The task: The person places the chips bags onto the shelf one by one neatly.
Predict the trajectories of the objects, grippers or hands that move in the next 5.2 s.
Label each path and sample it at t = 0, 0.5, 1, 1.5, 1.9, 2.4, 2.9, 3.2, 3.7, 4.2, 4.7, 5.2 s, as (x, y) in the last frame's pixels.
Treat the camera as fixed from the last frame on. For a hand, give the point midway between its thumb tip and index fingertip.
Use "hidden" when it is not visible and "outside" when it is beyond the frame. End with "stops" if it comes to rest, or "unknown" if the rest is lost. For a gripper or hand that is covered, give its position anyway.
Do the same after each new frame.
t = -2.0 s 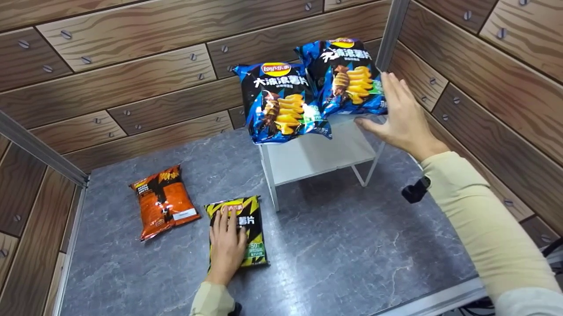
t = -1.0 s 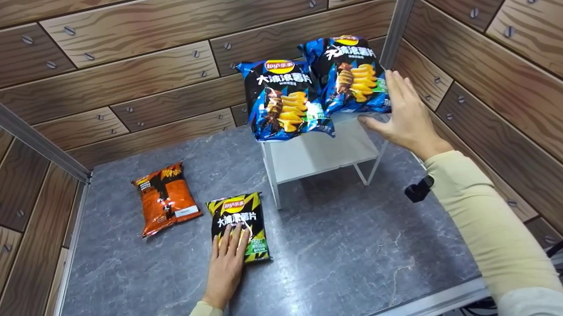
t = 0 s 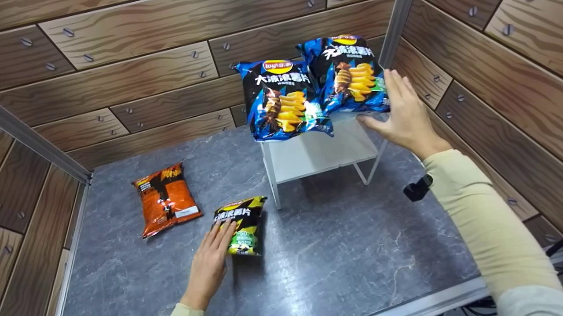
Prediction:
yellow and black chips bag: (238, 226) (252, 234) (281, 230) (308, 209) (321, 189) (322, 171) (326, 154) (330, 149) (341, 142) (348, 139) stops
left hand: (237, 238) (241, 240) (266, 233) (291, 213) (308, 196) (319, 181) (330, 167) (337, 161) (348, 157) (359, 158) (359, 157) (355, 158)

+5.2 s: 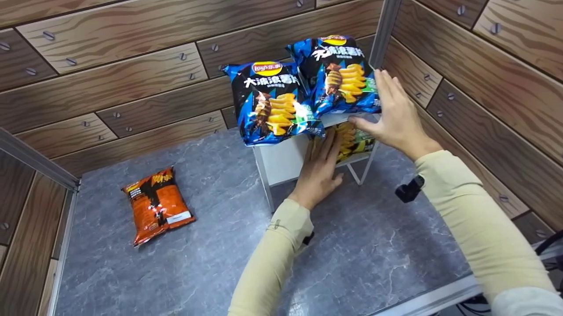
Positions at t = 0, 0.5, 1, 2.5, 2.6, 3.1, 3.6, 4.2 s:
orange and black chips bag: (157, 205) (157, 205) (157, 205) (157, 205) (157, 205) (157, 205) (157, 204) (172, 205)
left hand: (347, 159) (339, 171) (324, 188) (222, 208) (213, 208) (185, 215) (174, 214) (190, 214)

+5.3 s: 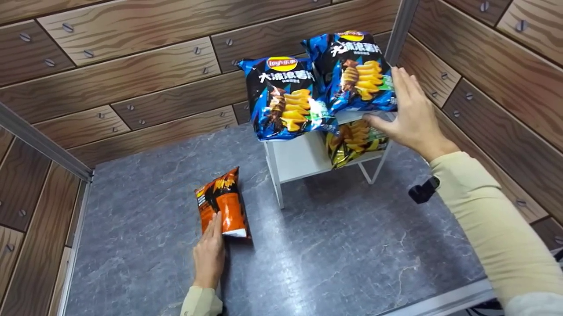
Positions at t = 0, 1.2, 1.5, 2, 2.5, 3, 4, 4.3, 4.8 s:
orange and black chips bag: (222, 206) (234, 208) (237, 210) (237, 210) (235, 210) (232, 210) (236, 218) (241, 221) (242, 228)
left hand: (228, 226) (228, 223) (232, 225) (257, 220) (258, 226) (251, 226) (237, 226) (238, 229) (237, 234)

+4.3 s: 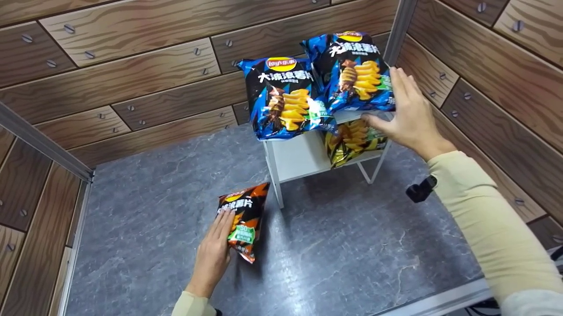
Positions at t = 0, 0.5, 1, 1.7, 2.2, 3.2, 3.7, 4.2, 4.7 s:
orange and black chips bag: (241, 220) (241, 227) (266, 234) (294, 227) (313, 194) (308, 155) (307, 146) stops
left hand: (238, 228) (236, 233) (256, 237) (281, 225) (300, 199) (302, 163) (304, 152) (316, 158) (320, 164)

